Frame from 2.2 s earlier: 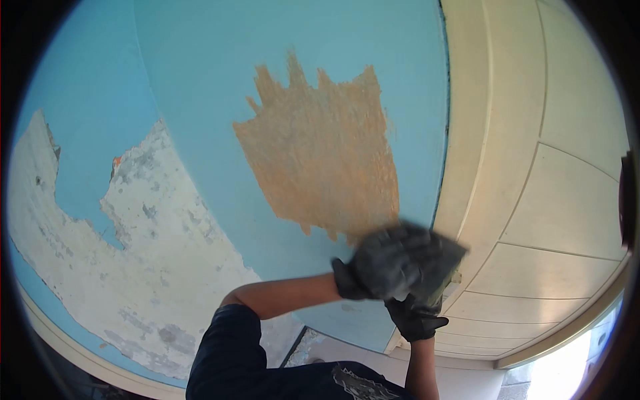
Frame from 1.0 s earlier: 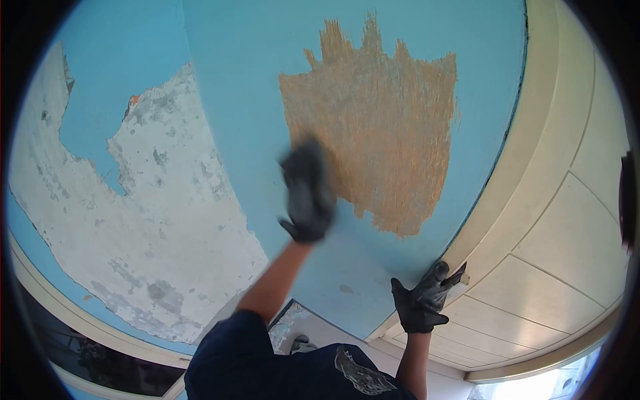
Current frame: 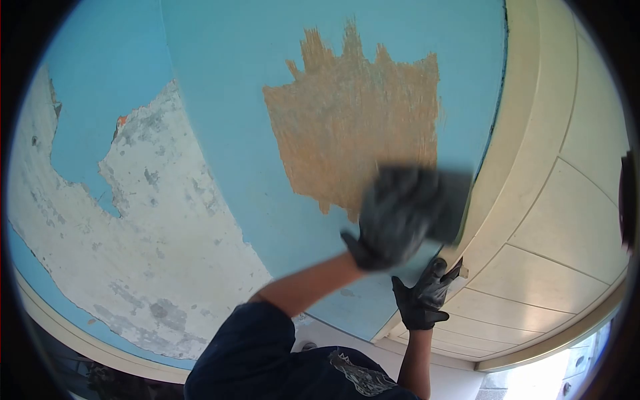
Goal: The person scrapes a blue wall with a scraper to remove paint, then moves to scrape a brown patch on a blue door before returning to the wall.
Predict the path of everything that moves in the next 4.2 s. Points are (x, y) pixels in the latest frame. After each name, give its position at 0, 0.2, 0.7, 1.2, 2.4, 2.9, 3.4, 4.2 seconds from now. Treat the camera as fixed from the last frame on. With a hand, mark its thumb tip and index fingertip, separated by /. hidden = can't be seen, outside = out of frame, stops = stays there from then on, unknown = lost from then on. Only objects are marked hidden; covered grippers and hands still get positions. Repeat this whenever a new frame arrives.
dark sandpaper pad: (432, 203) (336, 228) (375, 215) (376, 317) (354, 158) (310, 286) (294, 266) (445, 278)
left hand: (424, 217)/(436, 191) (344, 236)/(341, 215) (364, 246)/(373, 220) (356, 325)/(377, 314) (279, 289)/(297, 279) (287, 275)/(296, 274) (280, 265)/(281, 269) (284, 252)/(298, 258)
right hand: (401, 281)/(444, 255) (397, 283)/(445, 258) (399, 292)/(438, 269) (345, 322)/(365, 309) (343, 184)/(334, 143) (305, 300)/(315, 291) (273, 275)/(290, 263) (410, 281)/(440, 269)

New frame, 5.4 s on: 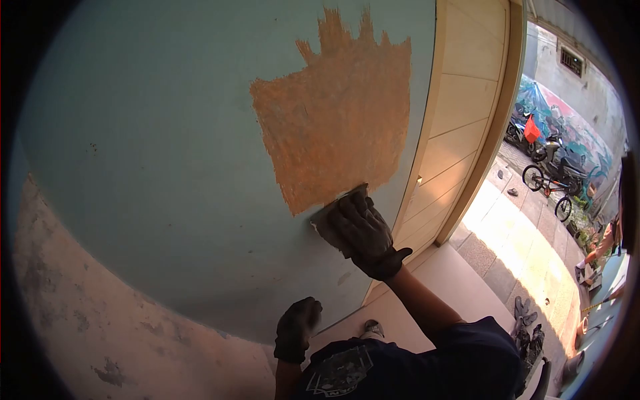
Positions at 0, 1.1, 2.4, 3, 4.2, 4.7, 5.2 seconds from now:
dark sandpaper pad: (338, 218) (345, 283) (339, 185) (289, 201) (380, 5) (401, 117) (370, 269)
left hand: (303, 305)/(311, 300) (316, 310)/(316, 291) (358, 200)/(350, 178) (333, 188)/(310, 178) (405, 52)/(389, 32) (383, 123)/(392, 108) (380, 285)/(374, 264)
right hand: (353, 217)/(347, 197) (346, 291)/(341, 273) (436, 232)/(427, 227) (443, 230)/(433, 225) (456, 234)/(448, 233) (458, 232)/(448, 231) (423, 270)/(411, 277)

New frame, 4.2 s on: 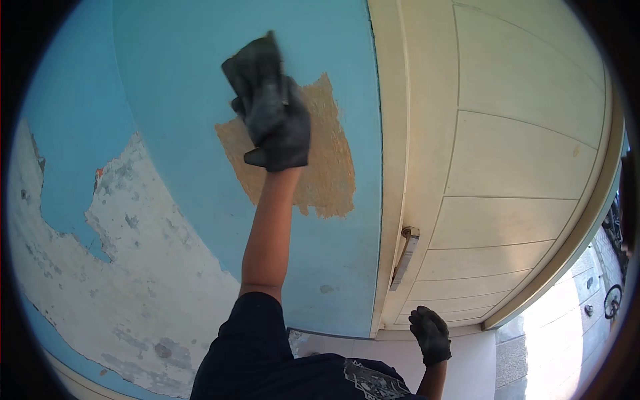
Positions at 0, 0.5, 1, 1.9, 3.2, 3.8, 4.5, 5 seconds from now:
dark sandpaper pad: (254, 66) (366, 157) (322, 287) (156, 215) (69, 83) (43, 111) hidden hidden
left hand: (302, 93)/(298, 75) (338, 158)/(350, 145) (322, 305)/(327, 285) (207, 380)/(191, 366) (211, 344)/(212, 338) (209, 358)/(211, 354) (215, 387)/(213, 379) unknown
right hand: (425, 316)/(421, 309) (432, 316)/(426, 309) (365, 323)/(352, 321) (160, 235)/(160, 215) (69, 98)/(61, 92) (45, 124)/(39, 119) unknown

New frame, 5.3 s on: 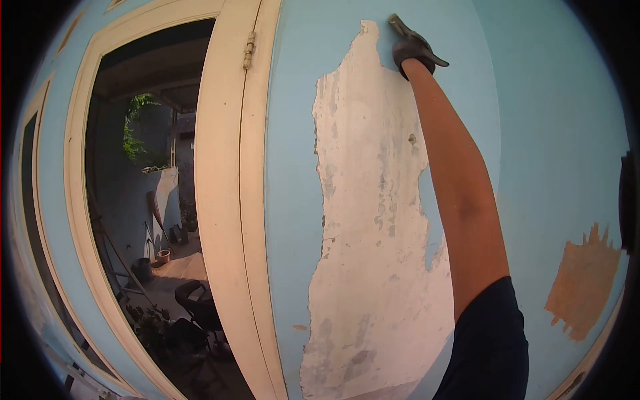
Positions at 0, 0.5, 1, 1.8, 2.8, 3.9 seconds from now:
dark sandpaper pad: (396, 81) (374, 80) (425, 195) (480, 225) outside (317, 256)

